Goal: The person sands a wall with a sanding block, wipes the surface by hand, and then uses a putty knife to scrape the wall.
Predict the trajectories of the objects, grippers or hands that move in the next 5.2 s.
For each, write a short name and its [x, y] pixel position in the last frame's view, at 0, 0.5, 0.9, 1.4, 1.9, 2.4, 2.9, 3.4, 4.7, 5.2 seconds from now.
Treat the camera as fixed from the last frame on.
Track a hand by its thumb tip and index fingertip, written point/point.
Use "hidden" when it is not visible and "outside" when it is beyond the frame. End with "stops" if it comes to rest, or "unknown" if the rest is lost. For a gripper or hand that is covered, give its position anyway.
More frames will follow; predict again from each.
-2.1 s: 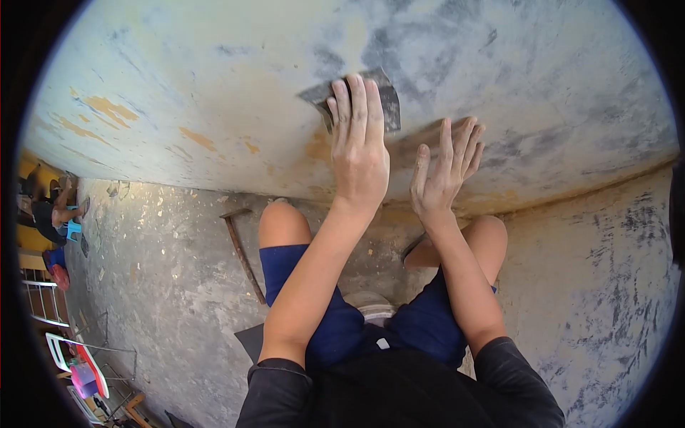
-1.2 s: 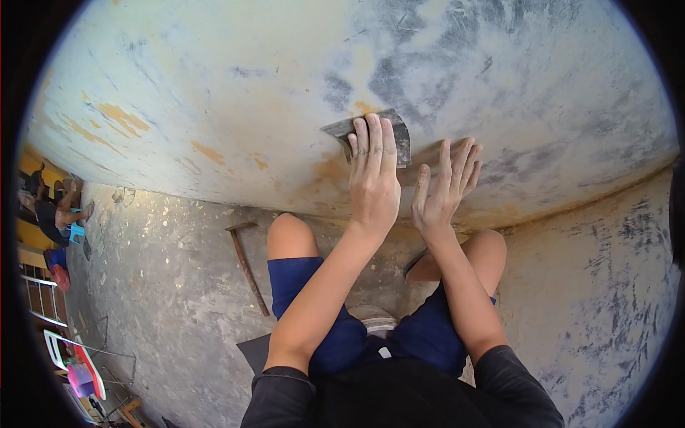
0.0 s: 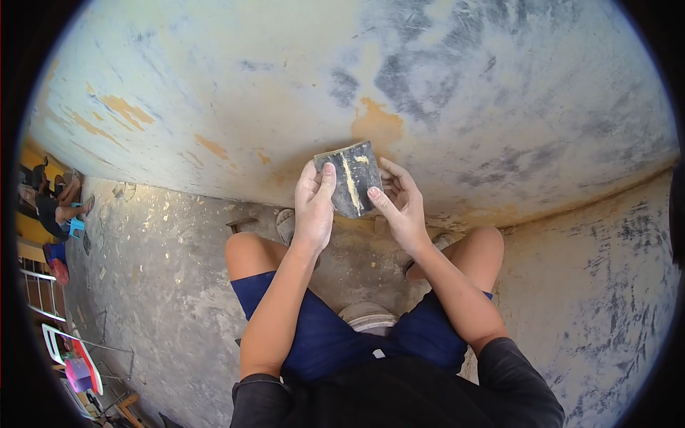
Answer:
folded dark gray sandpaper: [349, 179] [354, 183] [369, 178] [484, 116] [419, 98] [421, 102] [409, 97] [386, 95] [432, 99] [436, 100]
left hand: [328, 161]/[341, 157] [341, 171]/[335, 154] [350, 169]/[345, 157] [364, 150]/[307, 121] [368, 144]/[270, 118] [368, 143]/[270, 119] [368, 143]/[285, 112] [367, 140]/[272, 124] [373, 143]/[271, 125] [378, 143]/[272, 124]
right hand: [368, 191]/[380, 161] [364, 182]/[359, 169] [371, 187]/[368, 168] [442, 172]/[460, 134] [398, 135]/[386, 104] [403, 144]/[391, 111] [395, 143]/[379, 109] [375, 139]/[357, 105] [419, 144]/[404, 110] [418, 143]/[406, 108]

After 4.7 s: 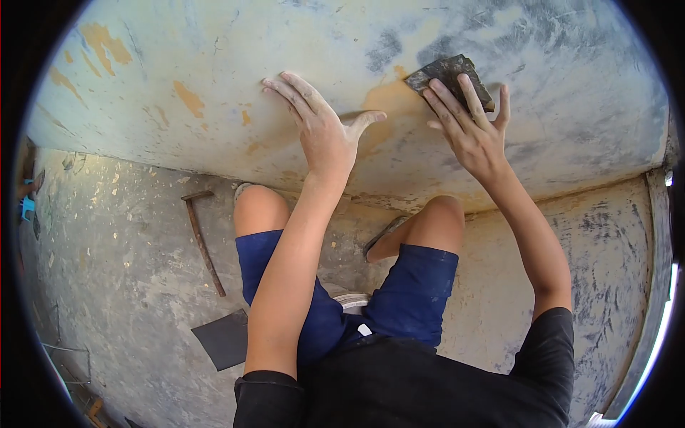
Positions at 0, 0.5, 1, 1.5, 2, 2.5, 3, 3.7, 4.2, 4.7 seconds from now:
folded dark gray sandpaper: [453, 83] [456, 85] [455, 90] [445, 93] [441, 90] [443, 91] [443, 100] [411, 73] [409, 66] [419, 73]
left hand: [385, 113]/[284, 74] [388, 114]/[284, 74] [385, 113]/[283, 75] [384, 113]/[284, 76] [380, 114]/[284, 74] [382, 118]/[285, 75] [382, 123]/[286, 74] [370, 121]/[286, 75] stops
right hand: [430, 121]/[426, 87] [429, 120]/[427, 86] [429, 124]/[429, 92] [424, 128]/[424, 98] [412, 124]/[412, 92] [418, 126]/[419, 94] [414, 127]/[419, 97] [381, 109]/[384, 75] [383, 105]/[385, 71] [389, 109]/[392, 73]

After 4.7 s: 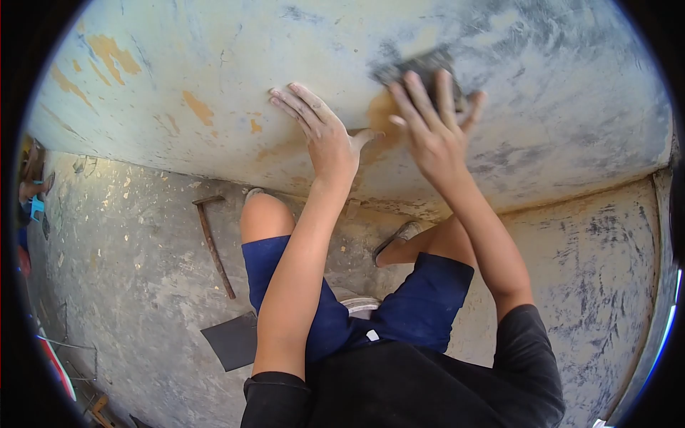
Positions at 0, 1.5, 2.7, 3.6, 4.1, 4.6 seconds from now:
folded dark gray sandpaper: [421, 80] [382, 143] [401, 134] [414, 131] [414, 133] [421, 126]
left hand: [377, 127]/[291, 85] [367, 128]/[361, 128] [389, 106]/[383, 104] [403, 96]/[396, 95] [406, 100]/[400, 101] [407, 93]/[402, 93]
right hand: [392, 117]/[394, 82] [358, 185]/[368, 154] [416, 134]/[416, 129] [426, 132]/[429, 128] [428, 134]/[428, 132] [434, 128]/[434, 127]

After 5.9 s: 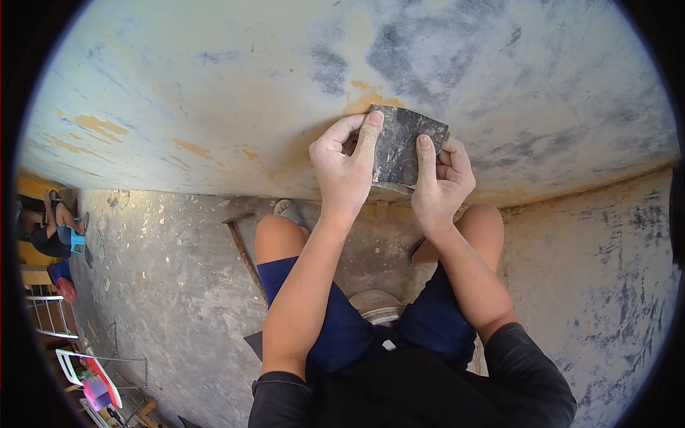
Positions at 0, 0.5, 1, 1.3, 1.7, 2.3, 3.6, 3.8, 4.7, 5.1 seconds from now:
folded dark gray sandpaper: [402, 148] [399, 155] [397, 150] [405, 149] [400, 154] [396, 161] [397, 167] [395, 167] [388, 153] [403, 152]
left hand: [377, 116]/[379, 120] [373, 122]/[373, 127] [371, 116]/[373, 121] [382, 115]/[383, 120] [374, 118]/[375, 122] [372, 126]/[374, 129] [373, 133]/[374, 136] [372, 131]/[373, 134] [366, 121]/[366, 123] [379, 114]/[380, 120]
right hand: [423, 142]/[426, 136] [418, 146]/[420, 141] [414, 141]/[416, 138] [425, 146]/[426, 143] [417, 142]/[420, 140] [414, 149]/[414, 148] [414, 155]/[415, 152] [413, 154]/[415, 151] [409, 148]/[410, 143] [421, 145]/[424, 140]

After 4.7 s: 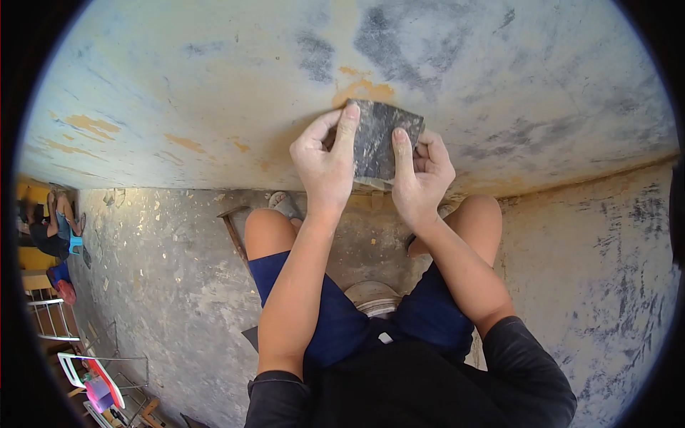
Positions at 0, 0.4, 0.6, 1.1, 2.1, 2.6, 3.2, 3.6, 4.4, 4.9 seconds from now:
folded dark gray sandpaper: [380, 141] [395, 140] [398, 141] [397, 138] [397, 132] [393, 131] [404, 144] [407, 139] [385, 164] [386, 167]
left hand: [356, 108]/[357, 110] [369, 101]/[371, 107] [373, 101]/[373, 106] [373, 102]/[373, 106] [370, 95]/[372, 99] [364, 96]/[367, 100] [379, 106]/[379, 111] [383, 106]/[384, 112] [363, 133]/[362, 143] [369, 141]/[368, 147]
right hand: [401, 136]/[403, 131] [414, 132]/[417, 127] [415, 134]/[418, 129] [417, 133]/[421, 126] [419, 129]/[422, 123] [413, 128]/[417, 123] [424, 137]/[426, 131] [429, 136]/[432, 133] [393, 147]/[393, 146] [395, 155]/[396, 151]

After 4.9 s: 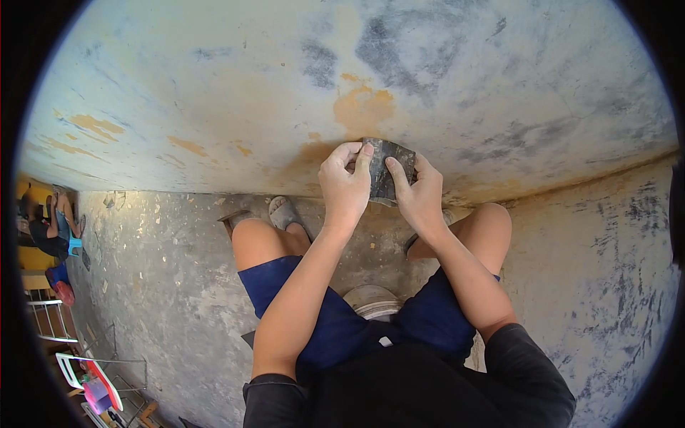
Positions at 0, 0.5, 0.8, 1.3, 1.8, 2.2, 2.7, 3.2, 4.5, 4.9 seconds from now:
folded dark gray sandpaper: [385, 170] [398, 167] [393, 160] [384, 159] [386, 156] [391, 152] [384, 159] [386, 156] [379, 171] [375, 180]
left hand: [368, 146]/[368, 152] [381, 141]/[379, 146] [375, 132]/[373, 136] [363, 123]/[363, 128] [364, 119]/[364, 125] [365, 116]/[365, 122] [362, 121]/[364, 126] [362, 122]/[364, 126] [321, 186]/[317, 172] [347, 186]/[335, 174]
right hand: [393, 159]/[395, 155] [406, 158]/[408, 154] [403, 151]/[405, 144] [392, 149]/[394, 147] [392, 143]/[393, 140] [394, 144]/[392, 141] [391, 145]/[389, 140] [390, 144]/[389, 138] [390, 175]/[400, 172] [379, 182]/[388, 179]

